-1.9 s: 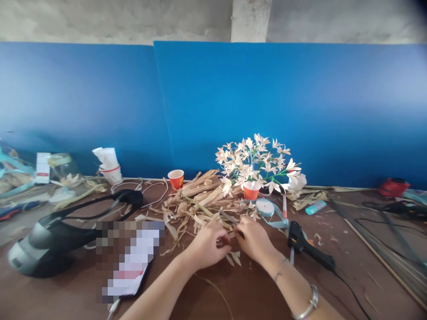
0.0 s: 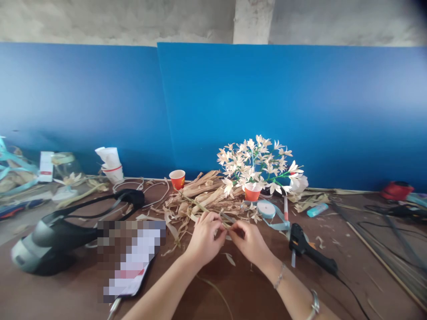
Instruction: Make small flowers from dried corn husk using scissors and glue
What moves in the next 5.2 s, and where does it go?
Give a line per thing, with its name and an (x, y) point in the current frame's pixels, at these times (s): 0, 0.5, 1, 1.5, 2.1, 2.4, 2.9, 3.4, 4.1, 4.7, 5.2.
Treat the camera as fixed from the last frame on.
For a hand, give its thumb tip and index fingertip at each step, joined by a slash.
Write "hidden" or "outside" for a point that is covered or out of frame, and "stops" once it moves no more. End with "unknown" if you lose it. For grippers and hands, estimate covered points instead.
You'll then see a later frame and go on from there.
left hand: (224, 231)/(225, 235) (220, 226)/(222, 232) (224, 231)/(225, 233) (219, 231)/(220, 235) (223, 242)/(227, 245) (222, 234)/(226, 234) (222, 235)/(225, 238) (218, 228)/(221, 233) (212, 222)/(214, 227) (223, 232)/(224, 236) (223, 231)/(225, 237)
right hand: (232, 231)/(230, 235) (238, 228)/(237, 230) (233, 230)/(231, 234) (237, 232)/(234, 238) (234, 232)/(229, 233) (232, 232)/(229, 237) (232, 234)/(230, 238) (237, 228)/(235, 228) (237, 228)/(235, 235) stops

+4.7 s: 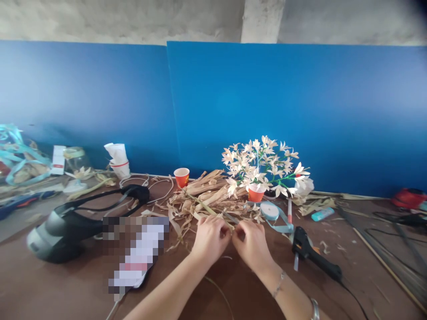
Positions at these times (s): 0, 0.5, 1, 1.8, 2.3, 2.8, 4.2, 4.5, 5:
black-handled scissors: (234, 220) (234, 220) (234, 220) (234, 220) (234, 220) (234, 220) (234, 220) (234, 220) (241, 226)
small corn husk petal: (232, 229) (232, 228) (229, 227) (193, 213) (194, 213) (229, 229) (233, 227) (234, 224) (225, 218)
left hand: (226, 231)/(226, 236) (226, 230)/(227, 237) (222, 224)/(224, 229) (194, 205)/(200, 200) (196, 206)/(203, 202) (226, 230)/(228, 235) (227, 229)/(227, 236) (228, 224)/(231, 225) (227, 218)/(222, 222)
right hand: (237, 232)/(236, 237) (237, 231)/(235, 235) (237, 231)/(235, 235) (195, 255)/(195, 255) (198, 254)/(197, 255) (236, 231)/(233, 236) (239, 229)/(238, 233) (239, 224)/(239, 231) (253, 235)/(245, 227)

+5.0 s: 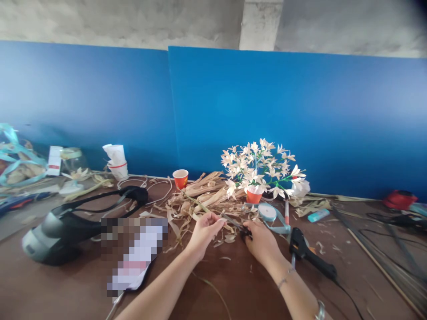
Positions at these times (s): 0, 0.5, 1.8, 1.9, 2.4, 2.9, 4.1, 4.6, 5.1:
black-handled scissors: (240, 227) (239, 236) (235, 235) (235, 236) (237, 237) (240, 236) (237, 224) (237, 224) (241, 225)
small corn husk petal: (223, 220) (220, 216) (219, 222) (219, 223) (221, 225) (223, 228) (229, 233) (196, 201) (190, 192)
left hand: (225, 219)/(221, 223) (221, 218)/(217, 222) (221, 224)/(218, 224) (220, 224)/(219, 225) (221, 226)/(220, 228) (222, 223)/(221, 227) (217, 237)/(228, 233) (197, 199)/(200, 198) (189, 199)/(190, 193)
right hand: (251, 236)/(243, 228) (236, 236)/(233, 226) (237, 241)/(231, 236) (237, 241)/(231, 236) (238, 244)/(233, 238) (237, 243)/(232, 233) (242, 237)/(235, 238) (242, 228)/(241, 237) (250, 232)/(243, 222)

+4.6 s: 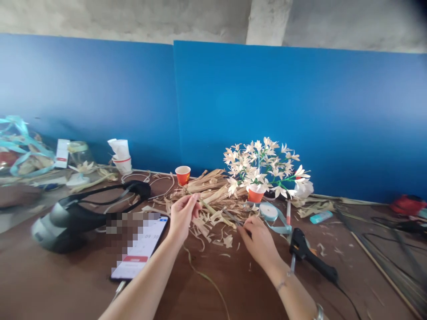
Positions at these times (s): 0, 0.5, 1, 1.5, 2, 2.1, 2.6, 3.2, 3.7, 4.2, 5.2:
black-handled scissors: (238, 222) (242, 223) (238, 221) (239, 229) (244, 227) (246, 226) (241, 229) (233, 235) (233, 235) (233, 237) (234, 245)
small corn husk petal: (197, 197) (192, 189) hidden hidden hidden hidden hidden hidden hidden hidden hidden
wide pale corn husk piece: (204, 228) (204, 228) (205, 224) (225, 224) (225, 223) (224, 220) (217, 212) (216, 215) (215, 214) (213, 215) (209, 221)
left hand: (199, 196)/(201, 195) (190, 195)/(192, 190) (194, 216)/(202, 219) (218, 226)/(225, 228) (231, 224)/(229, 226) (231, 224)/(230, 226) (214, 205)/(212, 210) (214, 206)/(212, 211) (213, 205)/(212, 210) (212, 205)/(210, 211) (211, 211)/(208, 217)
right hand: (242, 227)/(241, 235) (251, 231)/(244, 221) (241, 230)/(238, 213) (226, 236)/(233, 227) (234, 230)/(238, 223) (235, 229)/(240, 222) (230, 233)/(234, 230) (224, 240)/(225, 241) (223, 241)/(226, 242) (223, 242)/(228, 246) (227, 252)/(230, 256)

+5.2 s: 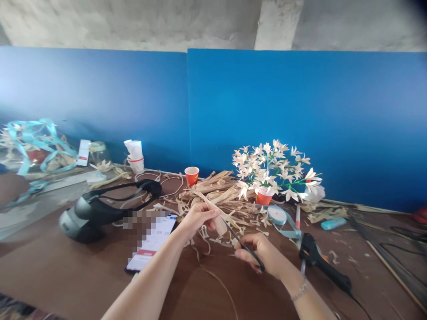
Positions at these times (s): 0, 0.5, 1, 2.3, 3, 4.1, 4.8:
left hand: (220, 211)/(217, 216) (220, 215)/(217, 220) (220, 216)/(217, 222) (221, 214)/(218, 219) (221, 210)/(219, 214) (222, 208)/(221, 212) (222, 206)/(222, 209)
right hand: (236, 252)/(238, 256) (236, 257)/(241, 261) (236, 258)/(242, 261) (236, 261)/(241, 264) (237, 256)/(242, 261) (236, 253)/(239, 256) (235, 246)/(239, 252)

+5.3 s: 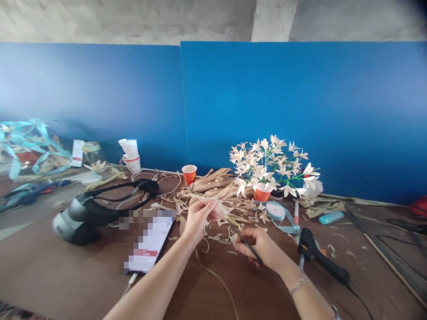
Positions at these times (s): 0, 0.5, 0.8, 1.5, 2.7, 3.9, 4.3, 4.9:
wide pale corn husk piece: (220, 210) (215, 216) (216, 218) (216, 221) (223, 219) (239, 226) (238, 225) (231, 220)
left hand: (216, 202)/(215, 206) (217, 207)/(213, 212) (219, 210)/(215, 215) (221, 214)/(219, 219) (225, 211)/(222, 217) (235, 227)/(241, 226) (235, 227)/(238, 230) (228, 220)/(231, 221)
right hand: (234, 245)/(237, 249) (238, 250)/(240, 252) (238, 252)/(241, 254) (237, 254)/(241, 257) (249, 231)/(250, 230) (243, 225)/(250, 235) (243, 230)/(241, 231) (248, 225)/(247, 231)

